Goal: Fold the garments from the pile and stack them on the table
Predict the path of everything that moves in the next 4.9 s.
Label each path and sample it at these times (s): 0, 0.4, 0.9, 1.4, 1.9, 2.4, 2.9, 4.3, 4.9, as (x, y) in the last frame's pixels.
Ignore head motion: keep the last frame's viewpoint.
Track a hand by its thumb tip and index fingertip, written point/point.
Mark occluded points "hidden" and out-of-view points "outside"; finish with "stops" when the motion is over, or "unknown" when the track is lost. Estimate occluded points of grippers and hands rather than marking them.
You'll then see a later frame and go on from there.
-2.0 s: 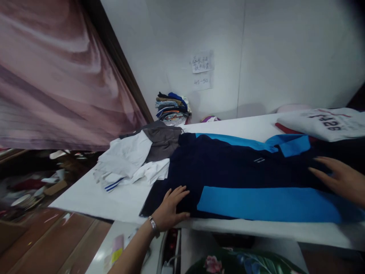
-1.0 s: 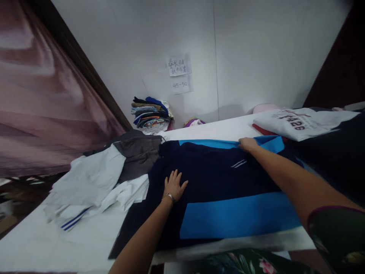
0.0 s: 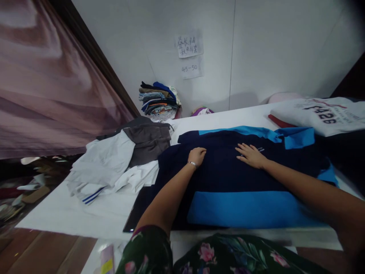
left hand: (204, 152)/(206, 151) (213, 152)/(213, 151) (209, 148)/(209, 150) (206, 148)/(206, 150) (164, 140)/(167, 143) (130, 153)/(117, 149) (177, 153)/(173, 152) (158, 145)/(157, 145) (169, 144)/(167, 141)

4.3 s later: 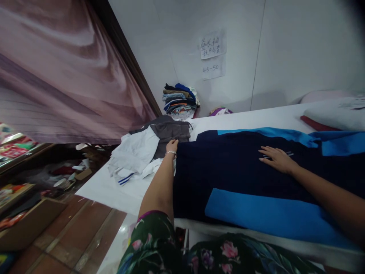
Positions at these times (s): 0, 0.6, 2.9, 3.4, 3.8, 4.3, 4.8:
navy and bright blue hooded jacket: (258, 171) (257, 170) (251, 167) (256, 169) stops
left hand: (179, 141)/(178, 141) (189, 141)/(187, 137) (206, 155)/(202, 148) stops
right hand: (260, 159)/(257, 153) (258, 158)/(257, 149) outside (364, 136)/outside unknown

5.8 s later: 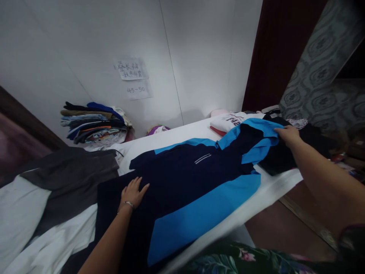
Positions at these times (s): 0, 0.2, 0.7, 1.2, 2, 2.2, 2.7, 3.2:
left hand: (146, 185)/(141, 178) (146, 185)/(141, 178) (142, 182)/(140, 179) (137, 223)/(135, 216) (128, 222)/(126, 217) (141, 201)/(139, 196) (134, 165)/(132, 167) unknown
right hand: (273, 128)/(278, 128) (256, 130)/(255, 121) (236, 160)/(232, 156) (234, 181)/(229, 175) (219, 187)/(213, 177) (209, 205)/(199, 189) (205, 207)/(194, 191) (204, 206)/(194, 190)

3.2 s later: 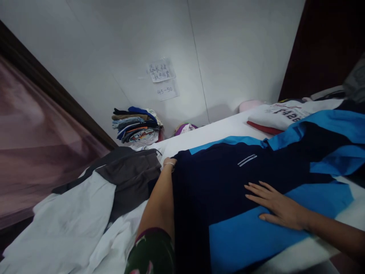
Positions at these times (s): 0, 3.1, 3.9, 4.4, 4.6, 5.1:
navy and bright blue hooded jacket: hidden (269, 189) (261, 187) (262, 190) (262, 189) (264, 193)
right hand: (263, 217)/(246, 196) (349, 148)/(349, 153) (272, 149)/(276, 151) unknown

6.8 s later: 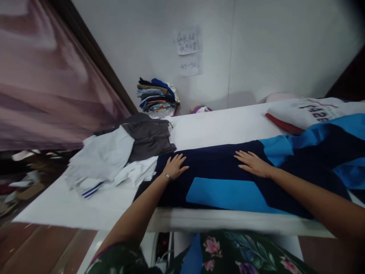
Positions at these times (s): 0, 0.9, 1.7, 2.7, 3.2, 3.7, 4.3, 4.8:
navy and bright blue hooded jacket: (244, 172) (244, 173) (244, 169) (255, 173) (257, 176) (260, 174) (259, 170) (251, 167)
left hand: (186, 166)/(184, 158) (172, 155)/(171, 152) (183, 159)/(178, 152) (211, 164)/(207, 146) (248, 204)/(243, 204) (280, 247)/(263, 247) (186, 135)/(182, 135) (178, 151)/(177, 151)
right hand: (239, 167)/(233, 157) (238, 166)/(232, 157) (239, 163)/(234, 152) (319, 178)/(308, 156) (280, 181)/(265, 168) (262, 142)/(264, 149) (276, 151)/(279, 153) (278, 143)/(269, 138)

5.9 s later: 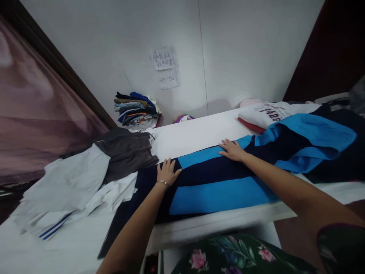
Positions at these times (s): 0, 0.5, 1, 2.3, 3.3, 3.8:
left hand: (179, 168)/(175, 160) (183, 171)/(178, 164) (154, 170)/(152, 165) (155, 184)/(152, 181) (172, 180)/(167, 171) (170, 180)/(169, 173)
right hand: (221, 151)/(220, 145) (233, 149)/(236, 142) unknown

